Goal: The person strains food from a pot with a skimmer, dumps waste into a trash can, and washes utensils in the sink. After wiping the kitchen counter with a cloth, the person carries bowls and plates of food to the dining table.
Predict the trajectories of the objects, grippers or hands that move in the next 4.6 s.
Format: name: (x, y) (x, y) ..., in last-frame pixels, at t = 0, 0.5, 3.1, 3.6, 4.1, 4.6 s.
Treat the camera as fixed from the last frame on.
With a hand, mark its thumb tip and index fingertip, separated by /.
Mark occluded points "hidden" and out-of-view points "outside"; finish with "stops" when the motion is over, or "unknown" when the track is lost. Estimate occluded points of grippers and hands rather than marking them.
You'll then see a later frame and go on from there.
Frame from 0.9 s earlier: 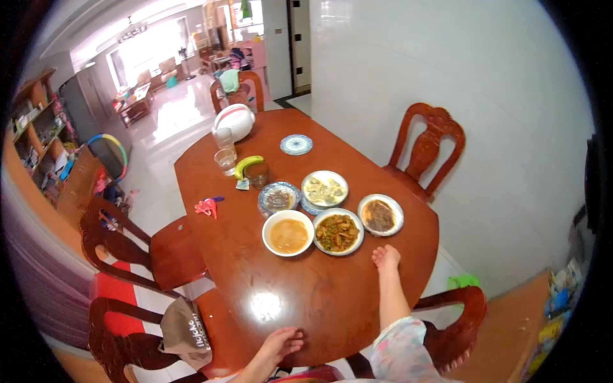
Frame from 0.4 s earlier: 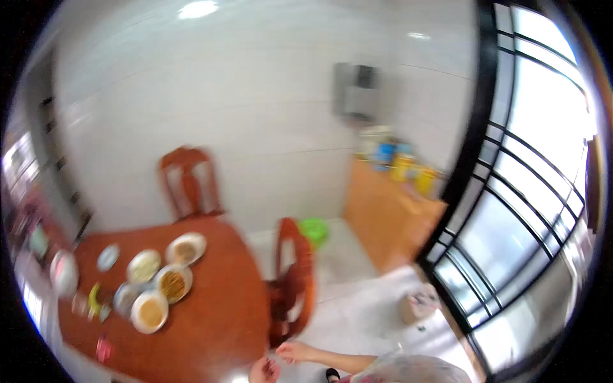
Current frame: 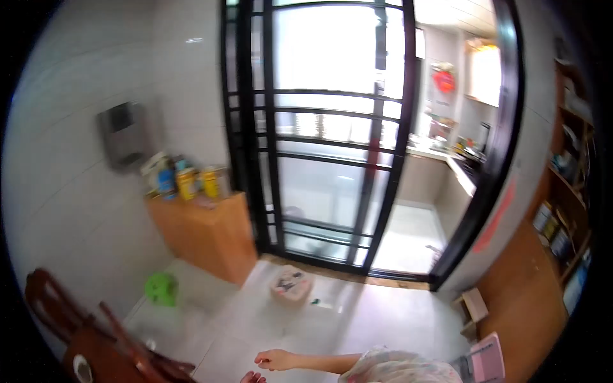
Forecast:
left hand: (252, 374)/(252, 376) (366, 284)/(369, 284) unknown
right hand: (260, 365)/(258, 364) (398, 269)/(395, 269) unknown

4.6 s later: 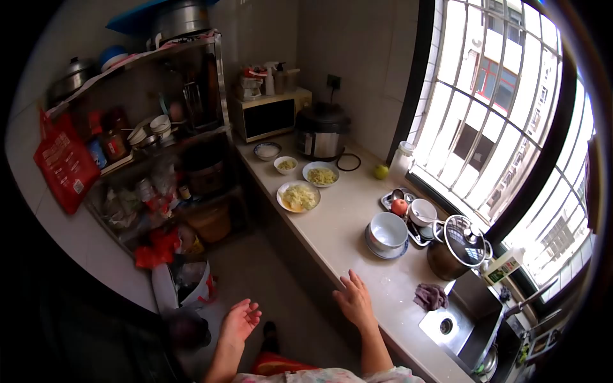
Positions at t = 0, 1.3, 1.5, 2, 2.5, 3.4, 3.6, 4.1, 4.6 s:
small white bowl of fried rice: (285, 165) (287, 160) (290, 160) (334, 176) (377, 353) hidden hidden hidden hidden
large pale blue plate of fried rice: (321, 174) (326, 177) (335, 175) (352, 216) outside hidden hidden hidden hidden
left hand: (247, 306)/(247, 300) (280, 169)/(278, 165) (283, 169)/(283, 163) (318, 180)/(329, 176) (364, 336)/(377, 339) unknown
right hand: (338, 292)/(345, 277) (334, 189)/(338, 189) (341, 189)/(345, 190) (345, 241)/(351, 245) outside unknown

